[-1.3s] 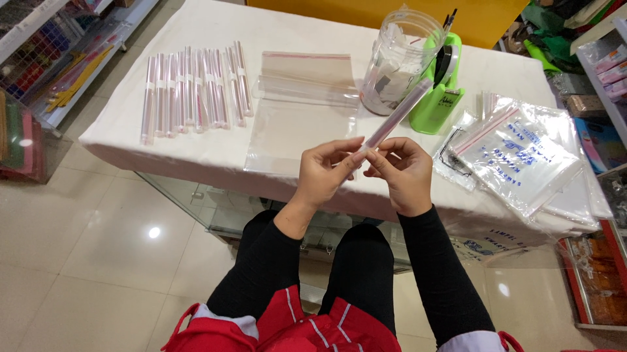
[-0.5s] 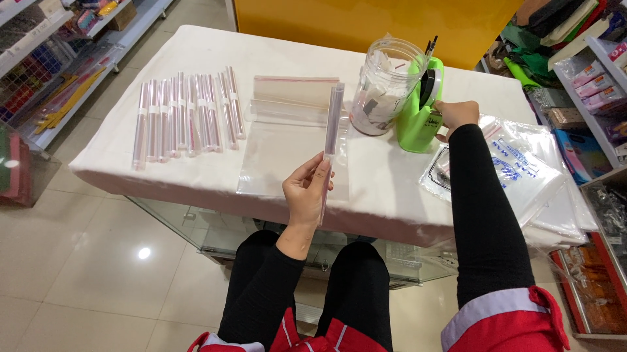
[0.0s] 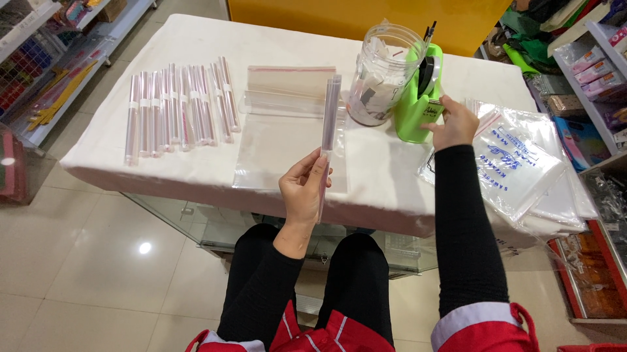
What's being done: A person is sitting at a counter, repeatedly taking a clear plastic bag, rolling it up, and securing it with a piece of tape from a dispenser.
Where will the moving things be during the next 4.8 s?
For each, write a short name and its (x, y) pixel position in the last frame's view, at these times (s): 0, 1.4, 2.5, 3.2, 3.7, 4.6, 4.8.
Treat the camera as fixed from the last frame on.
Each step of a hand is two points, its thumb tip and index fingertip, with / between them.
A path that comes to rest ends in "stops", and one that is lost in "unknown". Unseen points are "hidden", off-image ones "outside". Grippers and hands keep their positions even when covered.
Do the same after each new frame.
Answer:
rolled clear plastic bag with white band: (326, 149) (334, 148) (341, 152) (340, 152) (340, 154) (333, 153) (338, 158)
small piece of clear tape: hidden (395, 162) (344, 167) (338, 163) (339, 163) (335, 164) (340, 167)
left hand: (325, 159)/(320, 150) (330, 161)/(327, 151) (338, 165)/(334, 154) (336, 165)/(333, 154) (332, 169)/(330, 155) (325, 164)/(325, 155) (327, 167)/(331, 161)
right hand: (441, 96)/(442, 93) (397, 162)/(394, 165) (341, 162)/(364, 163) (337, 160)/(359, 162) (337, 158)/(358, 163) (349, 166)/(345, 149) (346, 171)/(344, 156)

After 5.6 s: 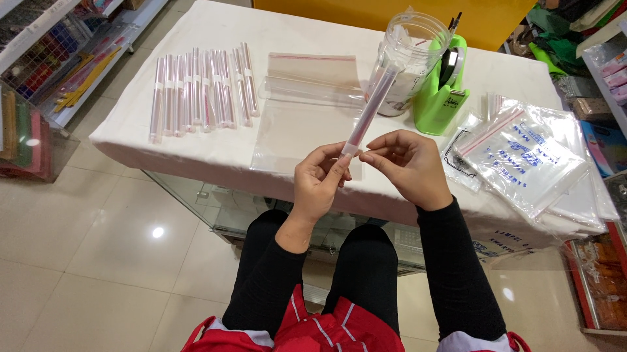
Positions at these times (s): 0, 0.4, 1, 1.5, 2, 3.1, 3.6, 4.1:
rolled clear plastic bag with white band: (354, 143) (359, 143) (368, 168) (370, 142) (230, 66) hidden hidden hidden
clear plastic bag with pink seal strip: (309, 116) (309, 116) (309, 116) (309, 116) (309, 116) (315, 126) stops
small piece of clear tape: (357, 152) (358, 152) (361, 176) hidden hidden hidden hidden hidden
left hand: (346, 157)/(348, 144) (349, 158)/(354, 146) (352, 177)/(359, 165) (346, 166)/(363, 170) (233, 84)/(225, 80) (297, 176)/(301, 173) (301, 174)/(302, 162) (299, 174)/(300, 173)
right hand: (362, 158)/(369, 145) (366, 156)/(369, 150) (363, 182)/(376, 153) (358, 147)/(365, 142) (379, 166)/(389, 148) (349, 178)/(348, 177) (356, 174)/(358, 167) (366, 163)/(355, 161)

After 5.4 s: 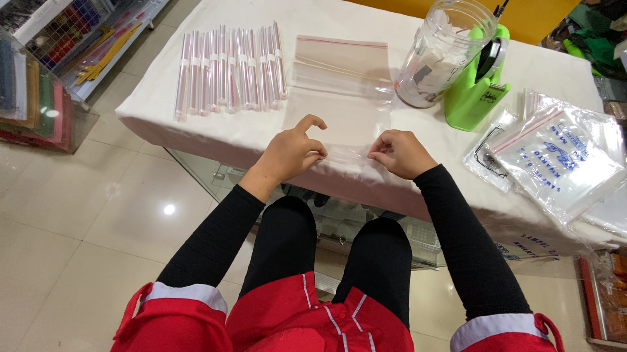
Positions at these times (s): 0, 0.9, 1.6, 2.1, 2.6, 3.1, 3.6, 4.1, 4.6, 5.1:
clear plastic bag with pink seal strip: (339, 106) (342, 103) (347, 107) (347, 113) (347, 113) (361, 105) (353, 98) (343, 126) stops
left hand: (321, 156)/(321, 156) (310, 161)/(314, 140) (305, 83)/(306, 83) (336, 121)/(325, 90) (328, 127)/(332, 114) (333, 103)/(335, 93) (319, 61)/(292, 68) (312, 121)/(297, 104) (320, 133)/(287, 88) (317, 170)/(321, 166)
right hand: (372, 156)/(374, 153) (374, 157)/(375, 157) (397, 133)/(428, 103) (359, 151)/(363, 138) (374, 135)/(373, 124) (398, 107)/(397, 91) (408, 102)/(410, 98) (369, 146)/(381, 121) (376, 157)/(391, 130) (355, 180)/(357, 166)

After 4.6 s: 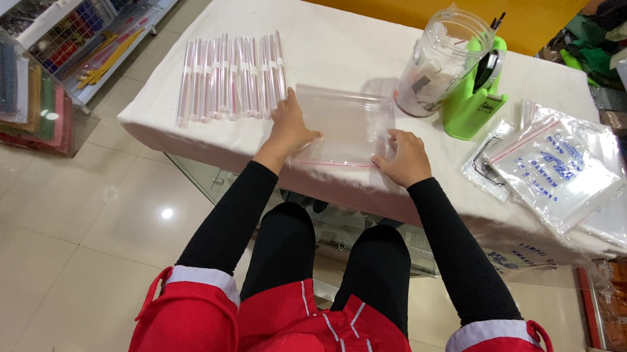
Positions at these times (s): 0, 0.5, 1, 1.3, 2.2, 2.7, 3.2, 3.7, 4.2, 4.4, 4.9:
left hand: (320, 134)/(289, 91) (317, 171)/(321, 167) (324, 164)/(324, 159) (324, 167)/(322, 159) (325, 164)/(323, 151) (320, 149)/(325, 148) (329, 152)/(331, 139) (332, 157)/(339, 146) (333, 160)/(330, 157) (333, 166)/(328, 160) (333, 158)/(335, 150)
right hand: (375, 159)/(389, 133) (354, 181)/(356, 168) (354, 168)/(358, 158) (354, 166)/(356, 157) (360, 150)/(358, 150) (358, 155)/(358, 153) (361, 154)/(360, 153) (366, 156)/(366, 148) (363, 161)/(364, 156) (363, 166)/(366, 161) (362, 162)/(356, 151)

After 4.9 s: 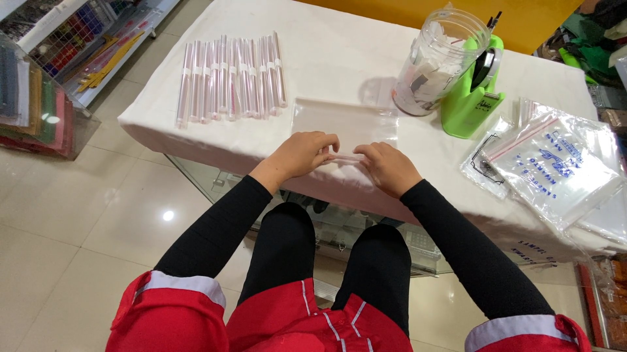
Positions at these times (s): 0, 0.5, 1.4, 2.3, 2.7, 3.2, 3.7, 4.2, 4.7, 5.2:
left hand: (333, 157)/(335, 149) (331, 158)/(334, 146) (332, 161)/(332, 153) (341, 167)/(347, 157) (343, 166)/(345, 160) (344, 161)/(348, 150) (338, 155)/(341, 144) (333, 159)/(336, 152) (336, 157)/(340, 147) (337, 152)/(335, 146)
right hand: (362, 161)/(356, 150) (361, 155)/(363, 154) (353, 162)/(356, 158) (365, 156)/(371, 156) (357, 168)/(362, 161) (361, 160)/(365, 157) (356, 156)/(359, 154) (354, 157)/(353, 152) (357, 159)/(356, 152) (358, 159)/(358, 145)

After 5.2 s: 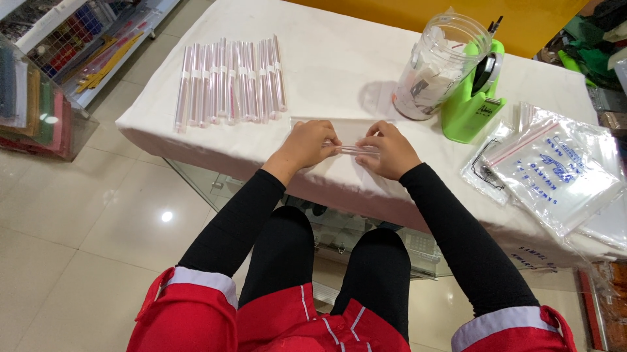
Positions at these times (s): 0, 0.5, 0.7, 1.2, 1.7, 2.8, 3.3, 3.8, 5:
clear plastic bag with pink seal strip: (347, 146) (351, 156) (352, 158) (352, 154) (352, 154) (349, 152) (351, 147) (366, 136) (344, 153)
left hand: (338, 152)/(336, 146) (347, 166)/(352, 156) (349, 163)/(351, 158) (348, 160)/(352, 147) (347, 156)/(347, 147) (341, 155)/(344, 146) (342, 149)/(344, 137) (350, 129)/(371, 127) (331, 131)/(343, 137)
right hand: (360, 159)/(359, 146) (365, 164)/(360, 153) (366, 166)/(366, 159) (372, 161)/(370, 148) (369, 155)/(369, 158) (369, 155)/(371, 151) (368, 153)/(371, 148) (377, 168)/(362, 166) (420, 284)/(394, 260)

